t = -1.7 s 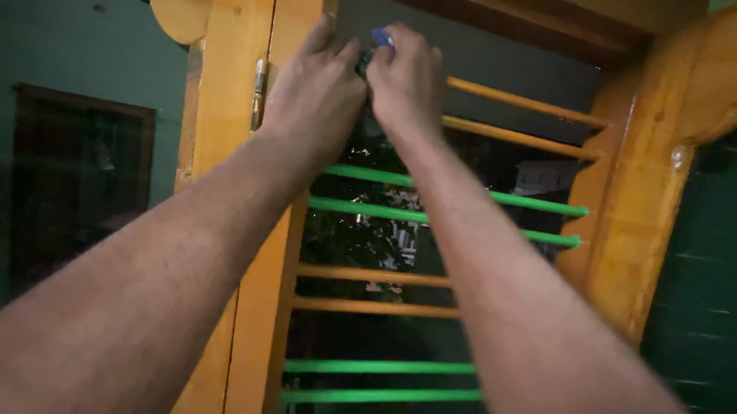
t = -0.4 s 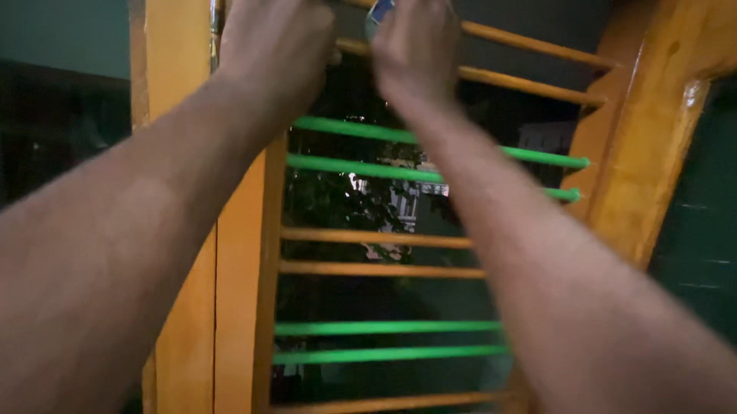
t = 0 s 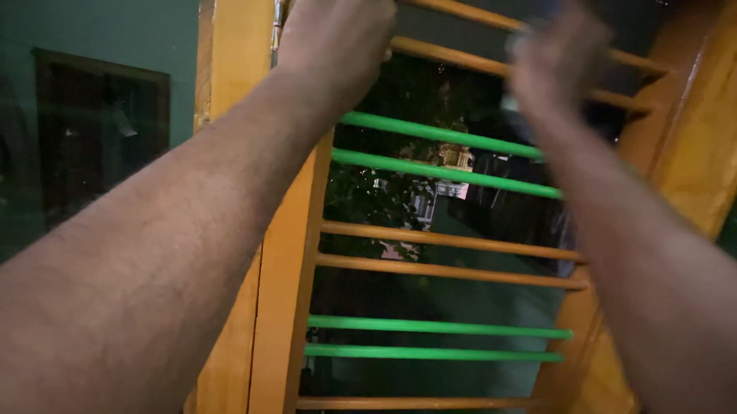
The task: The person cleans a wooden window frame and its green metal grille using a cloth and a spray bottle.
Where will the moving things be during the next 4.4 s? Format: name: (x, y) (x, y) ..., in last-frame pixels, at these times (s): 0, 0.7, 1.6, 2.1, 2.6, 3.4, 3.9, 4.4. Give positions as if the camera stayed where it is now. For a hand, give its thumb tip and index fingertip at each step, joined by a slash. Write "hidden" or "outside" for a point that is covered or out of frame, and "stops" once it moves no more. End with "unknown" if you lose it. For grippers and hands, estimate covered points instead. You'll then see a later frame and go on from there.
blue patterned cloth: (524, 69) (478, 26) (488, 48) (596, 66) (578, 109) (578, 107) (414, 70) (471, 83)
left hand: (381, 52)/(368, 41) (369, 69)/(363, 66) (363, 113)/(377, 46) (362, 100)/(377, 54) (370, 96)/(383, 49) (386, 90)/(384, 73) (365, 87)/(376, 74) (366, 101)/(379, 79)
right hand: (536, 34)/(534, 26) (467, 65)/(462, 28) (450, 80)/(450, 64) (541, 82)/(548, 65) (602, 109)/(616, 75) (621, 80)/(653, 45) (449, 85)/(424, 37) (461, 112)/(473, 91)

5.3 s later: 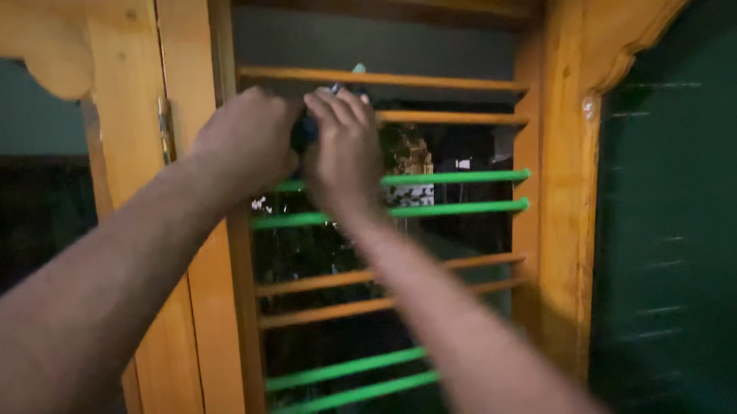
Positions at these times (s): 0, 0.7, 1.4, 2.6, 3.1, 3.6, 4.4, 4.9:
blue patterned cloth: (322, 108) (319, 116) (280, 143) (375, 157) (439, 181) (421, 167) (385, 157) (443, 171)
left hand: (289, 158)/(285, 137) (280, 154)/(289, 113) (289, 197)/(281, 154) (301, 181)/(272, 191) (303, 204)/(267, 206) (279, 186)/(272, 185) (289, 181)/(272, 190) (287, 176)/(277, 179)
right hand: (326, 132)/(310, 99) (328, 151)/(307, 105) (303, 174)/(296, 176) (389, 140)/(386, 151) (459, 154)/(454, 162) (444, 149)/(435, 162) (398, 157)/(395, 162) (453, 156)/(444, 154)

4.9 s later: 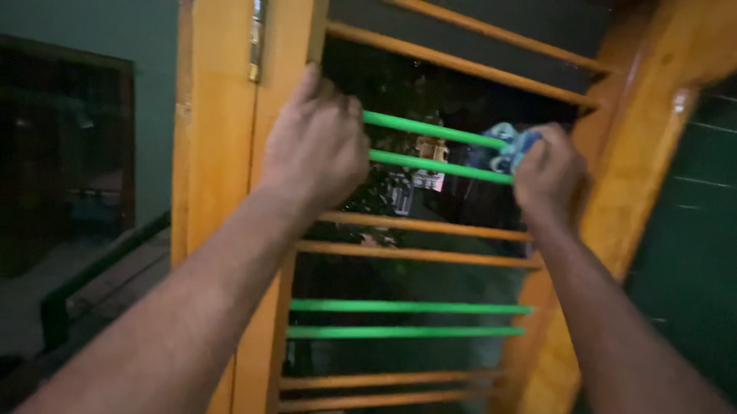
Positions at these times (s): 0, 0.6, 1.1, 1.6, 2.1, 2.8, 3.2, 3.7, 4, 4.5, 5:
blue patterned cloth: (508, 149) (517, 151) (415, 130) (407, 115) (509, 136) (488, 130) (417, 122) (348, 94) (522, 135) (466, 140) (373, 83)
left hand: (358, 121)/(344, 121) (399, 127)/(331, 144) (394, 136)/(326, 140) (405, 150)/(367, 50) (403, 160)/(366, 58) (395, 145)/(354, 81) (389, 137)/(353, 72) (386, 118)/(349, 110) (375, 124)/(346, 125) (360, 137)/(331, 136) (379, 153)/(360, 81)
right hand: (524, 136)/(513, 132) (546, 141)/(533, 128) (455, 137)/(445, 126) (322, 110)/(338, 109) (543, 130)/(524, 144) (525, 111)/(507, 117) (448, 111)/(442, 114) (363, 113)/(356, 111) (554, 118)/(540, 131) (495, 133)/(481, 140) (318, 140)/(329, 105)

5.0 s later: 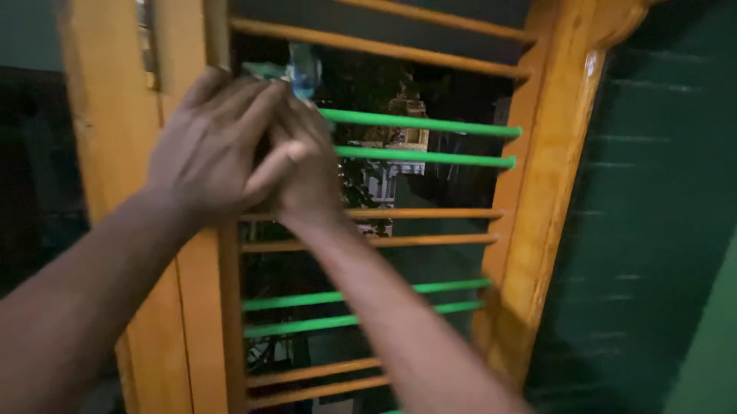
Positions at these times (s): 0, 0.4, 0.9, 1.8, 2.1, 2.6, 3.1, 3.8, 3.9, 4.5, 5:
blue patterned cloth: (297, 75) (448, 147) (467, 158) (304, 135) (394, 159) (337, 179) (370, 192) (355, 186) (354, 185) (296, 190) (352, 180)
left hand: (303, 142)/(282, 74) (297, 185)/(287, 128) (274, 165)/(264, 134) (280, 161)/(255, 151) (269, 167)/(255, 148) (301, 224)/(300, 208) (322, 223)/(313, 163) (351, 216)/(343, 184) (351, 205)/(338, 170) (264, 238)/(250, 217) (263, 208)/(251, 195)
right hand: (249, 137)/(256, 101) (460, 134)/(446, 125) (492, 145)/(474, 148) (318, 126)/(313, 130) (419, 164)/(404, 146) (327, 210)/(324, 193) (364, 203)/(364, 184) (382, 169)/(362, 165) (378, 164)/(360, 163) (299, 198)/(312, 179) (344, 191)/(357, 180)

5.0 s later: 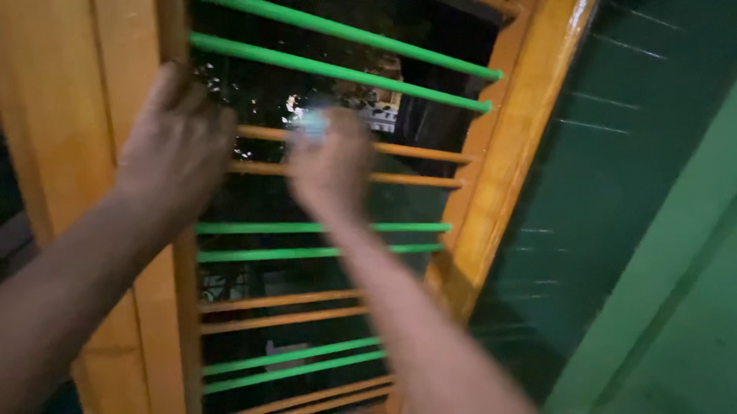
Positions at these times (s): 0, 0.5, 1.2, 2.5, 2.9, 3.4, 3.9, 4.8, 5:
blue patterned cloth: (311, 124) (400, 124) (400, 127) (258, 115) (372, 129) (410, 137) (397, 145) (244, 113) (297, 120)
left hand: (209, 142)/(194, 127) (222, 132)/(192, 116) (220, 139)/(196, 121) (224, 143)/(200, 128) (215, 140)/(196, 140) (205, 143)/(187, 122) (205, 136)/(190, 113) (211, 145)/(197, 124) (215, 146)/(198, 131)
right hand: (301, 135)/(316, 124) (382, 128)/(399, 118) (391, 132)/(405, 126) (264, 137)/(275, 114) (359, 141)/(381, 126) (402, 131)/(413, 118) (397, 146)/(407, 132) (248, 144)/(250, 117) (301, 153)/(303, 122)

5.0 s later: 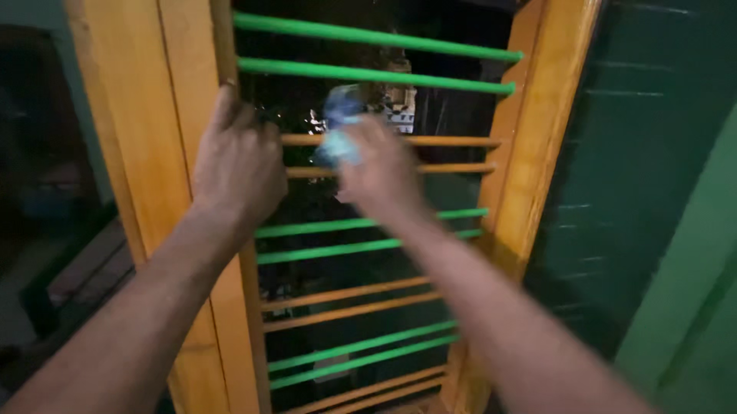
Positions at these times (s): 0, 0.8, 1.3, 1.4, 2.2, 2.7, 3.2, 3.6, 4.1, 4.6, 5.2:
blue patterned cloth: (340, 130) (449, 138) (371, 136) (433, 133) (407, 130) (425, 158) (328, 168) (338, 162) (356, 170) (356, 173) (401, 216)
clear bottle with white pump: hidden hidden hidden hidden hidden hidden hidden hidden outside outside (389, 265)
left hand: (270, 162)/(254, 151) (288, 157)/(247, 168) (293, 156)/(256, 169) (290, 149)/(250, 164) (290, 149)/(244, 161) (303, 188)/(300, 143) (279, 204)/(284, 167) (290, 202)/(287, 155) outside outside (404, 225)/(380, 148)
right hand: (346, 159)/(345, 131) (440, 140)/(448, 127) (376, 148)/(377, 128) (431, 138)/(435, 121) (404, 139)/(414, 126) (431, 168)/(435, 150) (349, 187)/(335, 164) (346, 178)/(344, 155) (361, 177)/(357, 159) (363, 165)/(356, 150) (399, 215)/(369, 212)

